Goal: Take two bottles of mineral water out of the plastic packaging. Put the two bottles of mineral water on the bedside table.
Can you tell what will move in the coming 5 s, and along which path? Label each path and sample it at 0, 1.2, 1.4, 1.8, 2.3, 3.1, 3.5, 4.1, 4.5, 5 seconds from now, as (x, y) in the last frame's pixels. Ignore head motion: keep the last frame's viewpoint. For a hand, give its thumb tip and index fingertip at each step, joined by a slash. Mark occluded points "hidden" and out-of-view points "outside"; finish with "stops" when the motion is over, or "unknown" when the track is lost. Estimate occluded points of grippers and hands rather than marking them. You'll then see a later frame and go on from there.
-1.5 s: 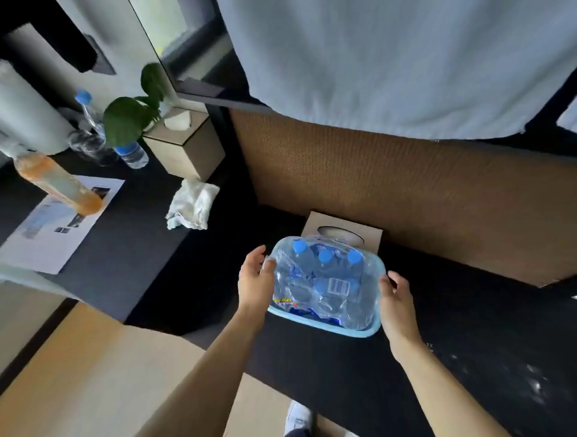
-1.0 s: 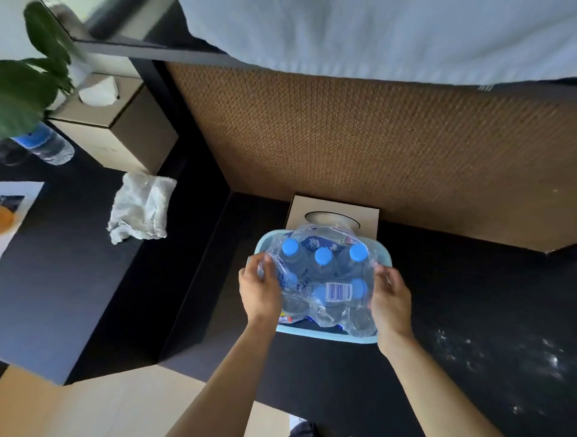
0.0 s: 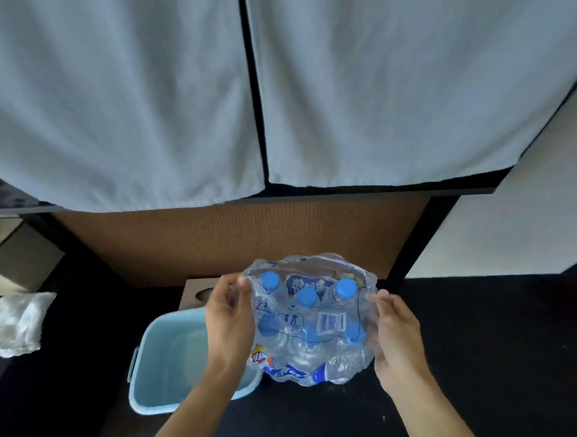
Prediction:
plastic-wrapped pack of water bottles: (309, 320) (409, 360) (406, 362) (410, 361) (410, 361) hidden hidden hidden hidden hidden
water bottle with blue cap: (270, 292) (370, 338) (369, 338) (374, 335) (374, 338) hidden hidden hidden hidden hidden
water bottle with blue cap: (307, 305) (400, 345) (399, 345) (406, 343) (402, 344) hidden hidden hidden hidden hidden
water bottle with blue cap: (309, 343) (414, 377) (410, 380) (411, 377) (411, 377) hidden hidden hidden hidden hidden
water bottle with blue cap: (344, 298) (425, 338) (424, 338) (427, 333) (431, 327) hidden hidden hidden hidden hidden
left hand: (242, 277)/(253, 288) (357, 337)/(358, 340) (352, 346)/(355, 346) (377, 324)/(379, 311) (377, 333)/(366, 318) unknown
right hand: (378, 292)/(361, 300) (456, 342)/(441, 343) (458, 345)/(443, 339) (410, 331)/(405, 316) (393, 337)/(400, 328) unknown

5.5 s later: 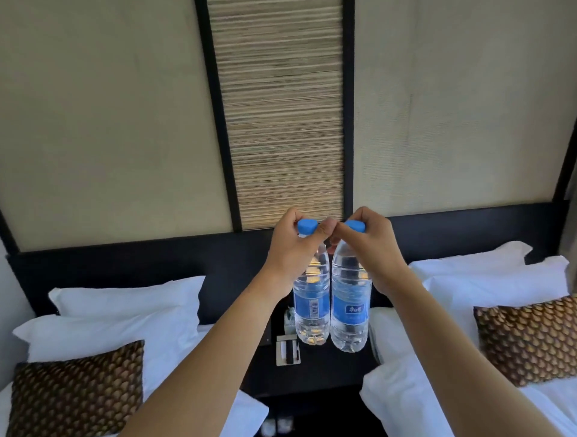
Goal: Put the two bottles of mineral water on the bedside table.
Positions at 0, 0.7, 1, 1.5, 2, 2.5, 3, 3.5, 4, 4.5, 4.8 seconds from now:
water bottle with blue cap: (311, 286) (331, 233) (346, 256) (342, 306) (332, 310) stops
water bottle with blue cap: (351, 290) (346, 233) (359, 261) (352, 305) (343, 311) stops
left hand: (333, 219)/(311, 229) (339, 210)/(332, 214) (356, 237)/(347, 242) (349, 290)/(342, 292) (337, 294)/(331, 296) (336, 296)/(331, 293) (335, 299)/(330, 296) stops
right hand: (331, 226)/(348, 230) (337, 210)/(346, 212) (354, 241)/(361, 245) (346, 286)/(351, 289) (338, 293)/(343, 296) (338, 298)/(341, 295) stops

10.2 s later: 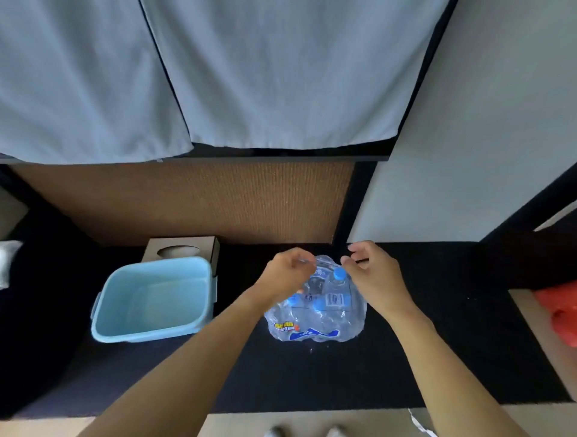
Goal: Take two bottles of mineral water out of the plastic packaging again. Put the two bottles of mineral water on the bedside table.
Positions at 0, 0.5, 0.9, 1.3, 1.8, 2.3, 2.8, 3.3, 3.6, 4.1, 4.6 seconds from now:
water bottle with blue cap: (319, 310) (319, 310) (320, 305) (322, 307) (328, 267) (466, 110) hidden hidden hidden hidden hidden
water bottle with blue cap: (338, 282) (338, 282) (336, 282) (333, 284) (352, 251) (506, 138) hidden hidden hidden hidden hidden
left hand: (313, 268)/(317, 265) (305, 295)/(317, 294) (324, 311)/(327, 301) (327, 309)/(320, 296) (338, 260)/(334, 250) (484, 81)/(484, 60) unknown
right hand: (345, 259)/(348, 248) (334, 283)/(340, 270) (333, 285)/(341, 272) (327, 283)/(336, 275) (348, 240)/(357, 229) (503, 86)/(524, 81) unknown

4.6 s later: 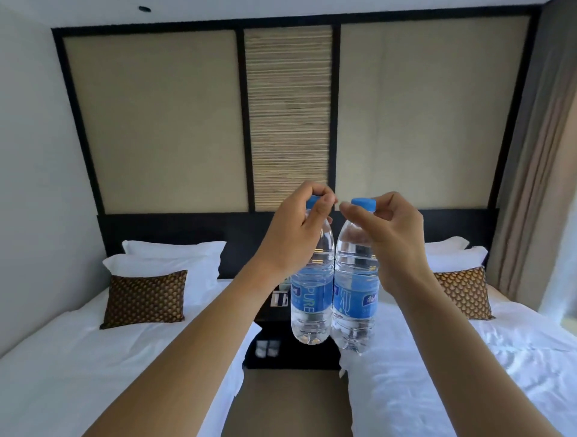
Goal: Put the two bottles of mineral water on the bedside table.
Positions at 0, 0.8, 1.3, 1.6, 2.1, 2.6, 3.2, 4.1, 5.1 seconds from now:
water bottle with blue cap: (312, 274) (299, 203) (312, 253) (313, 275) (312, 279) stops
water bottle with blue cap: (355, 279) (311, 204) (320, 252) (322, 276) (321, 280) stops
left hand: (331, 194)/(333, 201) (306, 185)/(304, 185) (317, 244)/(316, 243) (318, 265)/(315, 264) (316, 269)/(315, 268) (313, 270)/(314, 265) (315, 274)/(315, 267) stops
right hand: (340, 205)/(357, 207) (307, 185)/(313, 186) (317, 239)/(322, 240) (320, 263)/(324, 264) (319, 268)/(323, 269) (319, 270)/(322, 269) (319, 272)/(323, 268) stops

